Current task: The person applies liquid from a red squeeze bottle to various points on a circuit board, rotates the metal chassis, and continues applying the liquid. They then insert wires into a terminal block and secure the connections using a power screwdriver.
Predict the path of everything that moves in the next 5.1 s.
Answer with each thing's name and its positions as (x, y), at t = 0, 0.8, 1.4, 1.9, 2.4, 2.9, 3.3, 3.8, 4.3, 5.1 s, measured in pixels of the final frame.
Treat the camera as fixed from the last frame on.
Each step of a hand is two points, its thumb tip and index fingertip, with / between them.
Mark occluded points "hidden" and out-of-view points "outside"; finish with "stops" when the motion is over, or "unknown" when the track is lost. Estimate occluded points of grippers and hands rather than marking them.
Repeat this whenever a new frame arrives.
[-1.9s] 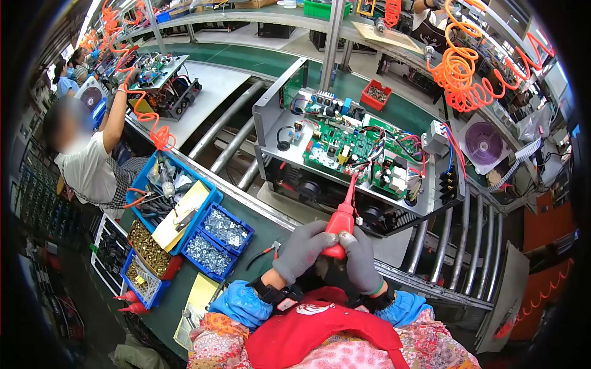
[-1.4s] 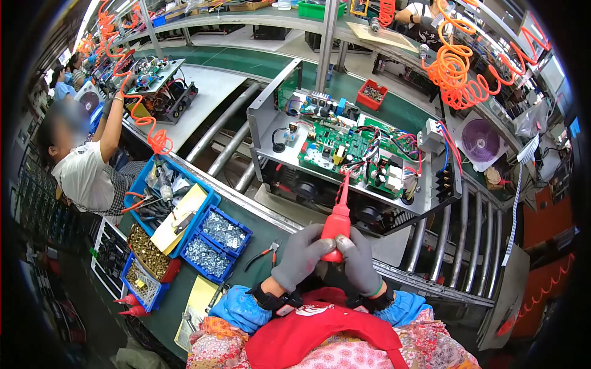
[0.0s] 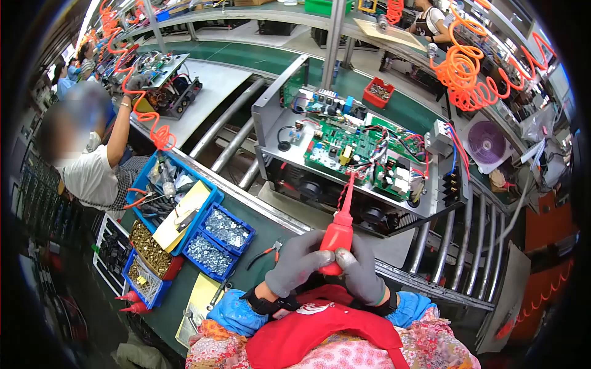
red squeeze bottle: (337, 243) (285, 173) (290, 174) (328, 208) (413, 224) (413, 215) (414, 212) (411, 210) (415, 214) (407, 205)
left hand: (329, 253)/(336, 239) (277, 180)/(284, 186) (281, 180)/(289, 184) (317, 226)/(318, 210) (341, 239)/(344, 232) (271, 114)/(264, 90) (277, 115)/(277, 104) (277, 117)/(277, 106) stops
right hand: (341, 250)/(333, 239) (292, 176)/(287, 188) (297, 175)/(292, 190) (325, 223)/(327, 205) (414, 240)/(425, 222) (413, 227)/(426, 214) (412, 226)/(427, 211) (407, 224)/(424, 209) (410, 227)/(427, 212) (402, 219)/(420, 205)

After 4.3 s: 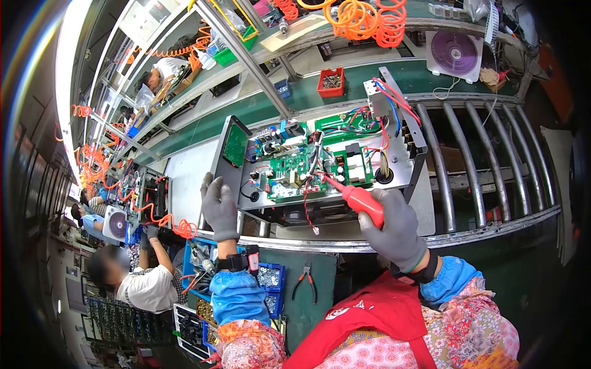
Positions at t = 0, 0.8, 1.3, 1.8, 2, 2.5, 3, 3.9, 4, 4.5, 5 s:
red squeeze bottle: (362, 202) (346, 199) (352, 200) (360, 216) (337, 214) (304, 207) (297, 203) (268, 188) (290, 169) (417, 93) (438, 141)
left hand: (224, 188)/(221, 179) (224, 189)/(221, 181) (224, 189)/(221, 182) (222, 190)/(220, 182) (222, 192)/(219, 183) (221, 194)/(219, 187) (223, 193)/(220, 187) (224, 195)/(222, 187) (223, 195)/(221, 188) (237, 212)/(233, 205) (419, 199)/(408, 183)
right hand: (366, 216)/(374, 194) (352, 213)/(359, 192) (358, 211)/(365, 189) (368, 228)/(369, 206) (350, 223)/(341, 202) (316, 211)/(304, 198) (305, 208)/(294, 193) (271, 195)/(264, 168) (283, 171)/(290, 136) (434, 80)/(424, 82) (451, 154)/(444, 120)

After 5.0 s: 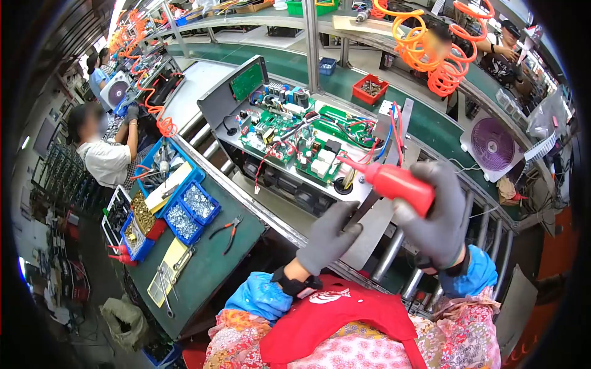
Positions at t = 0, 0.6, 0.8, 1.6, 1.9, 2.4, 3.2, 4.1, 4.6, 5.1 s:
red squeeze bottle: (397, 184) (346, 208) (343, 206) (350, 196) (356, 199) (415, 102) (412, 107) (422, 179) (449, 252) (406, 221)
metal chassis with circuit boards: (295, 143) (299, 141) (299, 140) (301, 139) (300, 140) (303, 142) (306, 142) (312, 173) (355, 180) (347, 177)
left hand: (356, 227)/(357, 206) (355, 233)/(358, 208) (352, 234)/(355, 208) (351, 233)/(357, 206) (354, 230)/(359, 207) (376, 214)/(364, 202) (351, 236)/(345, 226) (306, 273)/(295, 259) (308, 295)/(305, 266) (264, 222)/(267, 224)
right hand: (402, 205)/(416, 171) (346, 226)/(355, 205) (343, 222)/(355, 203) (346, 211)/(363, 194) (354, 213)/(372, 195) (426, 107)/(429, 93) (434, 109)/(420, 111) (446, 179)/(428, 171) (476, 251)/(458, 236) (415, 233)/(434, 205)

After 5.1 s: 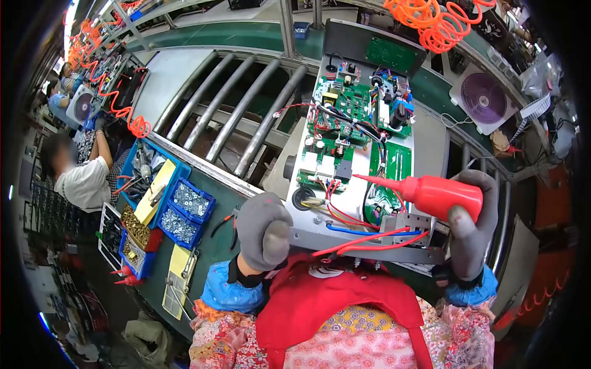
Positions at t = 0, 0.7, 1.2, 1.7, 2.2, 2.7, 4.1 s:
red squeeze bottle: (440, 196) (398, 198) (393, 205) (373, 214) (375, 215) (460, 185) (393, 215)
metal chassis with circuit boards: (356, 148) (356, 144) (352, 144) (345, 148) (343, 151) (361, 145) (343, 139)
left hand: (287, 227)/(284, 223) (279, 224)/(283, 222) (280, 227)/(283, 222) (282, 226)/(283, 223) (284, 227)/(283, 224) (276, 226)/(284, 222) (229, 90)/(239, 106)
right hand: (454, 211)/(464, 176) (400, 210)/(411, 181) (396, 219)/(405, 190) (382, 233)/(381, 206) (385, 229)/(383, 202) (483, 188)/(461, 183) (392, 228)/(411, 209)

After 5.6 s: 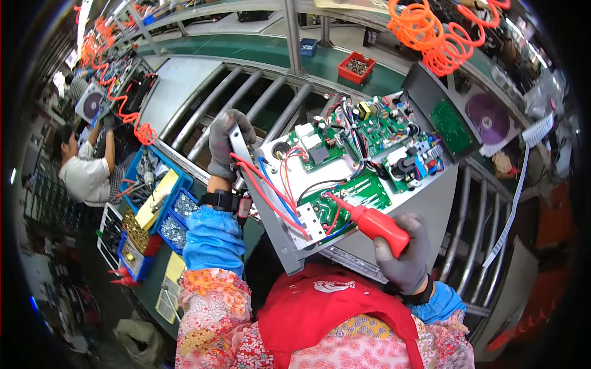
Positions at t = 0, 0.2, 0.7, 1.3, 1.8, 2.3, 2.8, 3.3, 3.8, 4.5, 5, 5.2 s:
red squeeze bottle: (379, 228) (404, 197) (334, 120) (321, 124) (323, 124) (319, 113) (323, 107) (329, 106) (322, 117) (309, 109) (305, 108) (300, 124)
metal chassis with circuit boards: (346, 166) (338, 163) (295, 149) (276, 143) (275, 143) (274, 143) (278, 143) (276, 143) (277, 143) (264, 135) (270, 138) (269, 138)
right hand: (380, 241)/(399, 222) (408, 216)/(428, 189) (339, 127)/(341, 99) (329, 133)/(323, 109) (332, 133)/(326, 107) (325, 121)/(320, 99) (325, 113)/(325, 87) (334, 110)/(338, 85) (327, 124)/(325, 99) (312, 113)/(312, 95) (307, 114)/(305, 95) (304, 130)/(296, 112)

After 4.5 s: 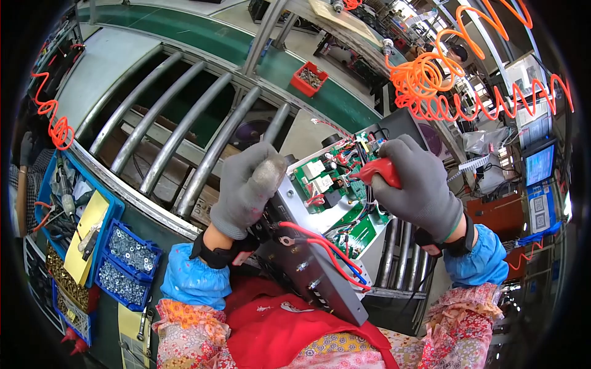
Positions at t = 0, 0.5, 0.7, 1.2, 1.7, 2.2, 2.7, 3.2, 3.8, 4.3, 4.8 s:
red squeeze bottle: (380, 172) (374, 168) (368, 186) (453, 216) (433, 213) (434, 209) (435, 208) (436, 206) (435, 203) (442, 213) (427, 247)
metal chassis with circuit boards: (340, 200) (339, 201) (341, 203) (367, 211) (358, 204) (347, 196) (350, 195) (348, 194) stops
left hand: (279, 165)/(277, 171) (278, 161)/(277, 171) (279, 161)/(278, 173) (271, 156)/(268, 174) (267, 154)/(273, 169) (262, 153)/(269, 166) (269, 156)/(276, 170) (269, 154)/(275, 169) (267, 156)/(273, 169) (279, 158)/(285, 171) (270, 154)/(282, 171)
right hand: (381, 176)/(389, 160) (375, 176)/(377, 155) (368, 192)/(369, 173) (459, 224)/(469, 209) (432, 218)/(442, 206) (431, 213)/(442, 203) (433, 213)/(442, 204) (433, 210)/(443, 202) (432, 207)/(442, 199) (446, 218)/(450, 207) (425, 253)/(436, 244)

